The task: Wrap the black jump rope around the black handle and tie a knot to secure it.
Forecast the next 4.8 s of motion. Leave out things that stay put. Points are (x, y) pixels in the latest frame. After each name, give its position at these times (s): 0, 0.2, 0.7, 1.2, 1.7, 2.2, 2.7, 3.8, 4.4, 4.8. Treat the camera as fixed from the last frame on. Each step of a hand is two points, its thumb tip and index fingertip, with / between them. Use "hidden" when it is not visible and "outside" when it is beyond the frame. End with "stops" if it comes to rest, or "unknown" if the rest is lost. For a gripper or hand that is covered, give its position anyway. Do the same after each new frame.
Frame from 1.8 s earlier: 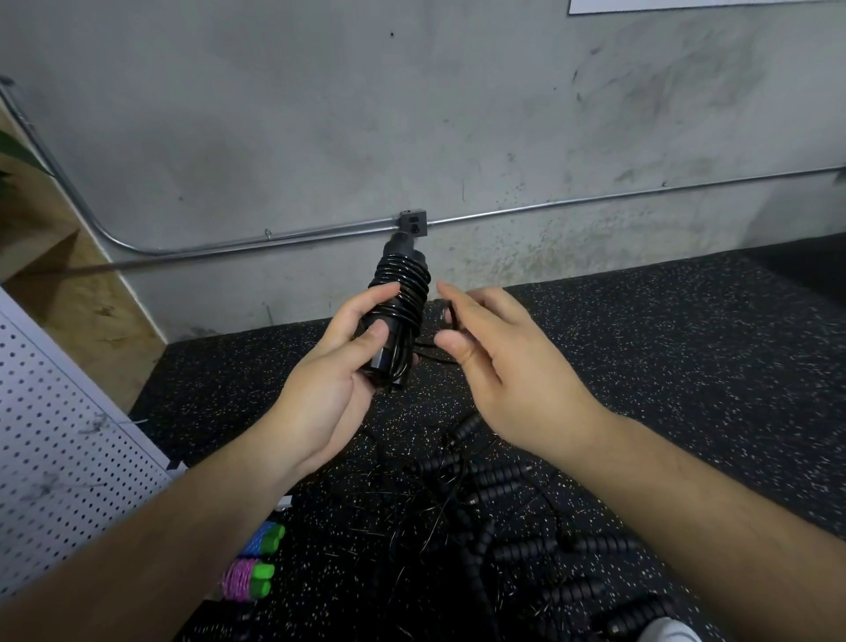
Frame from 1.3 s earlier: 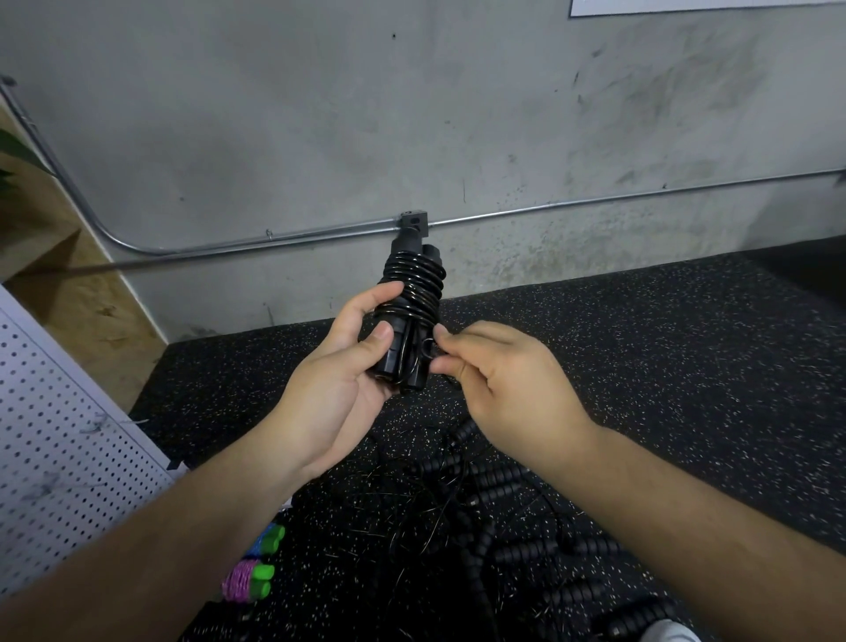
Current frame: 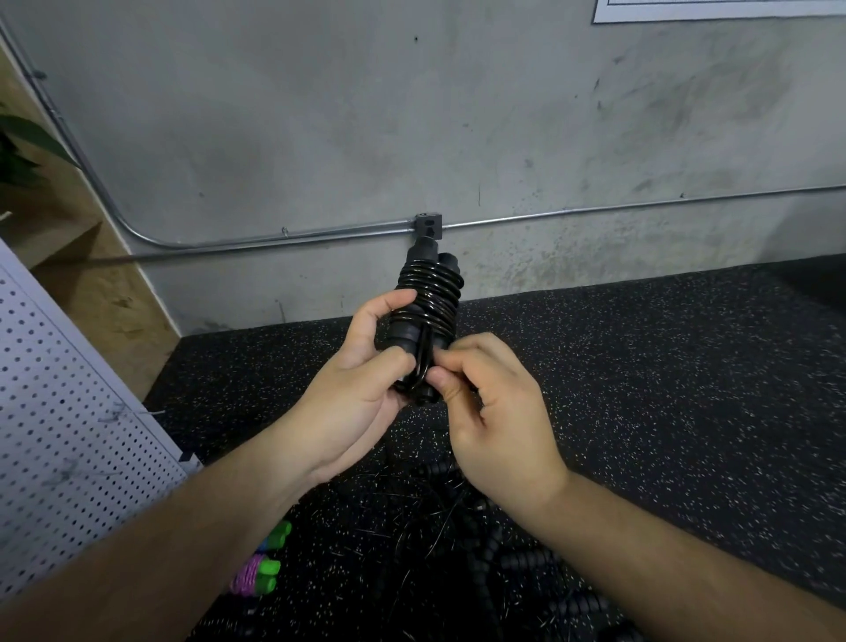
black jump rope: (426, 318) (423, 319) (430, 320) (427, 323) (426, 325) (413, 313) (423, 323) (471, 392) (461, 387) (406, 364)
left hand: (412, 366)/(419, 294) (415, 369)/(419, 293) (425, 372)/(426, 292) (423, 374)/(426, 297) (420, 377)/(424, 299) (404, 360)/(407, 290) (416, 380)/(424, 307) (445, 420)/(446, 360) (402, 399)/(410, 343) (365, 394)/(364, 328)
right hand: (440, 367)/(430, 356) (438, 373)/(431, 354) (445, 360)/(430, 340) (463, 367)/(442, 348) (445, 367)/(436, 358) (446, 375)/(435, 359) (445, 377)/(437, 370) (466, 325)/(468, 328) (468, 342)/(471, 313) (422, 395)/(416, 330)

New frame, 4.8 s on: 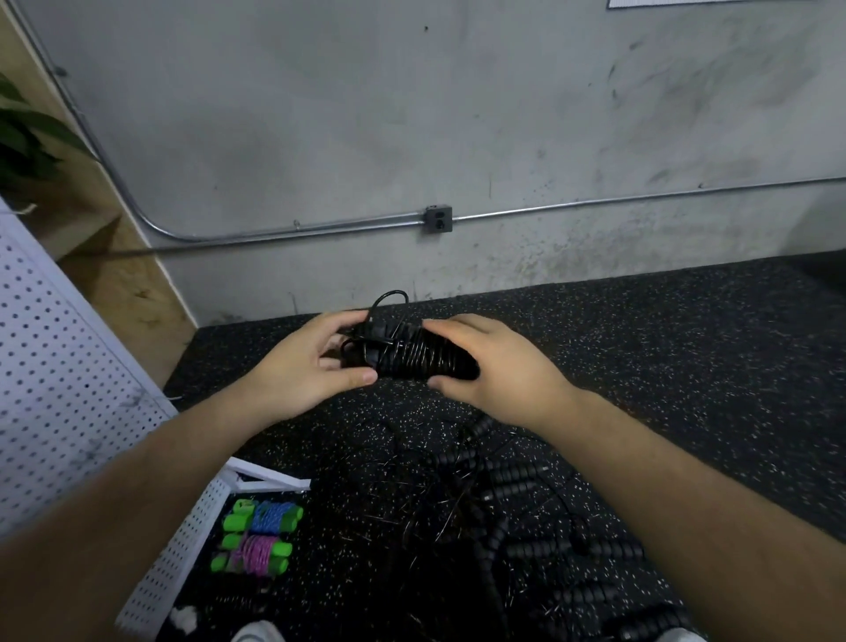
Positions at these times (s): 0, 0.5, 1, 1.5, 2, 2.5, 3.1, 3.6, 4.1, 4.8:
black jump rope: (410, 352) (265, 416) (220, 570) (201, 631) (253, 612) (246, 588) hidden hidden hidden hidden
black jump rope: hidden hidden hidden hidden hidden (423, 553) (449, 535) (467, 402) (458, 337) (464, 409)
left hand: (370, 381)/(370, 316) (247, 435)/(257, 385) (195, 603)/(207, 555) outside/(191, 608) (272, 612)/(266, 587) (420, 565)/(421, 525) (446, 557)/(462, 523) (483, 412)/(483, 411) (486, 353)/(502, 390) (475, 314)/(487, 326)
right hand: (426, 382)/(420, 319) (282, 439)/(281, 383) (242, 590)/(237, 543) (227, 638)/(215, 607) (273, 617)/(268, 586) (429, 549)/(430, 527) (465, 540)/(464, 531) (475, 362)/(497, 349) (481, 352)/(473, 362) (463, 400)/(457, 405)

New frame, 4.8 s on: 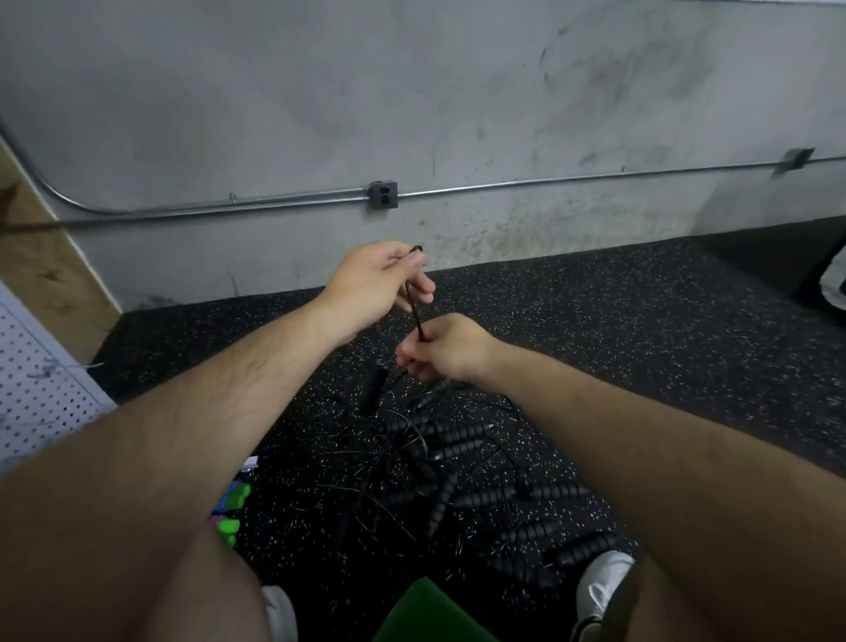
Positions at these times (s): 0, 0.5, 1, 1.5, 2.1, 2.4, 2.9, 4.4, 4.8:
black jump rope: (407, 347) (409, 356) (420, 358) (412, 375) (396, 363) (416, 360) (438, 351) (410, 357) (414, 355)
left hand: (415, 253)/(427, 265) (415, 358)/(424, 358) (399, 260)/(413, 270) (420, 357)/(433, 324) (355, 317)/(371, 327) (398, 287)/(413, 308) (437, 291)/(450, 301) (414, 312)/(426, 313) (410, 241)/(427, 247)
right hand: (407, 341)/(401, 346) (432, 238)/(425, 252) (409, 356)/(410, 357) (410, 291)/(405, 298) (431, 282)/(431, 296) (433, 252)/(420, 243) (466, 242)/(472, 189) (421, 226)/(417, 233) (406, 319)/(408, 321)

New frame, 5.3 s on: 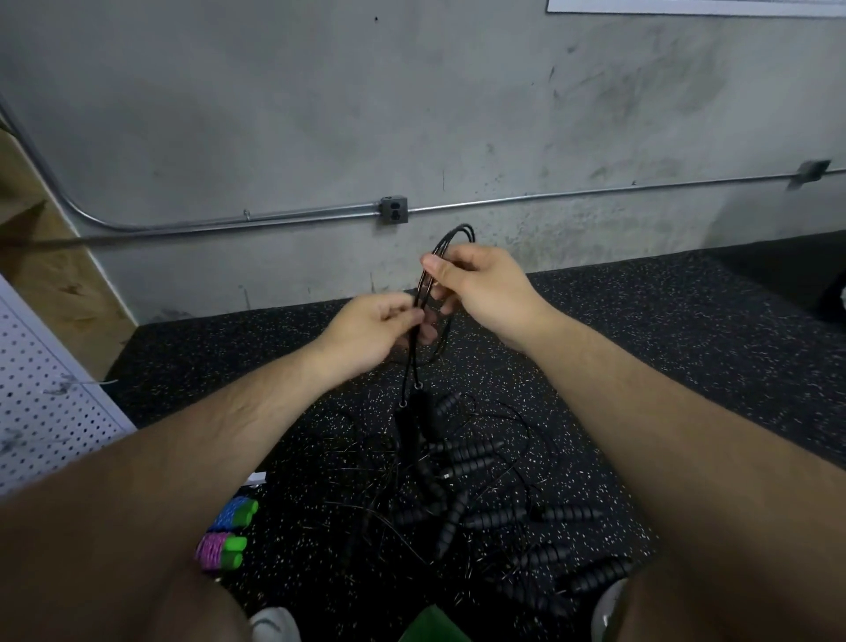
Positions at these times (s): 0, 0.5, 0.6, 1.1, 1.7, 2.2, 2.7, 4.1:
black jump rope: (416, 364) (414, 386) (412, 387) (418, 376) (406, 334) (411, 332) (419, 312) (376, 295)
left hand: (417, 313)/(432, 320) (416, 271)/(434, 274) (410, 272)/(427, 274) (416, 319)/(425, 325) (388, 266)/(398, 274) (392, 351)/(407, 283) (396, 341)/(390, 286) (374, 315)/(391, 272)
right hand: (428, 264)/(427, 278) (402, 330)/(412, 339) (405, 316)/(415, 330) (422, 283)/(423, 302) (375, 382)/(441, 299) (432, 370)/(432, 313) (436, 341)/(445, 283) (321, 373)/(339, 339)

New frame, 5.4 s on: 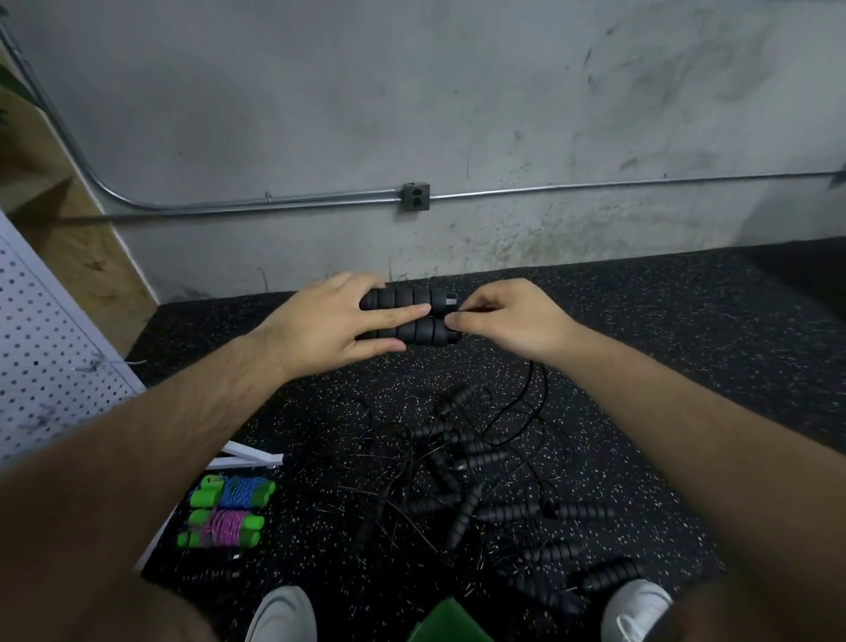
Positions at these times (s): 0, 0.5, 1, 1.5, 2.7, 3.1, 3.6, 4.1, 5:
black jump rope: (403, 315) (409, 324) (441, 352) (417, 315) (439, 340) (455, 329) (460, 289) (406, 266) (463, 328)
left hand: (399, 341)/(424, 303) (405, 349)/(403, 292) (437, 379)/(445, 318) (412, 340)/(404, 283) (426, 368)/(451, 313) (445, 364)/(469, 294) (459, 327)/(456, 252) (404, 300)/(399, 242) (444, 362)/(472, 296)
right hand: (444, 317)/(455, 323) (463, 306)/(462, 311) (478, 305)/(472, 309) (424, 356)/(417, 380) (477, 294)/(472, 302) (484, 281)/(482, 291) (465, 312)/(457, 339) (427, 316)/(438, 346) (478, 283)/(473, 284)

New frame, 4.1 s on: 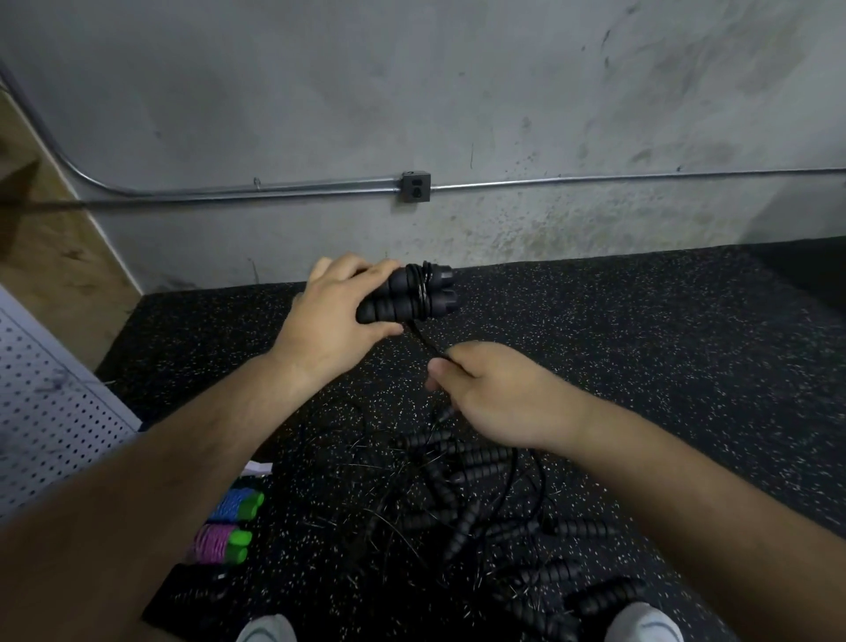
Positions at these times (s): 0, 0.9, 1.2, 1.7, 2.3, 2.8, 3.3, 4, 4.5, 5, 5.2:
black jump rope: (406, 294) (471, 373) (468, 333) (423, 305) (432, 301) (420, 323) (489, 378) (437, 321) (440, 353) (511, 377) (466, 322)
left hand: (402, 329)/(397, 261) (449, 413)/(483, 338) (446, 377)/(454, 295) (409, 339)/(407, 273) (414, 334)/(416, 265) (396, 352)/(416, 289) (449, 414)/(481, 341) (412, 349)/(419, 285) (412, 374)/(425, 326) (468, 407)/(484, 340) (428, 356)/(434, 294)
right hand: (430, 359)/(441, 393) (490, 321)/(484, 321) (473, 343)/(467, 372) (426, 349)/(414, 385) (446, 353)/(429, 399) (462, 361)/(453, 353) (504, 318)/(506, 325) (424, 382)/(440, 416) (484, 322)/(491, 328) (504, 354)/(514, 365) (456, 372)/(446, 404)

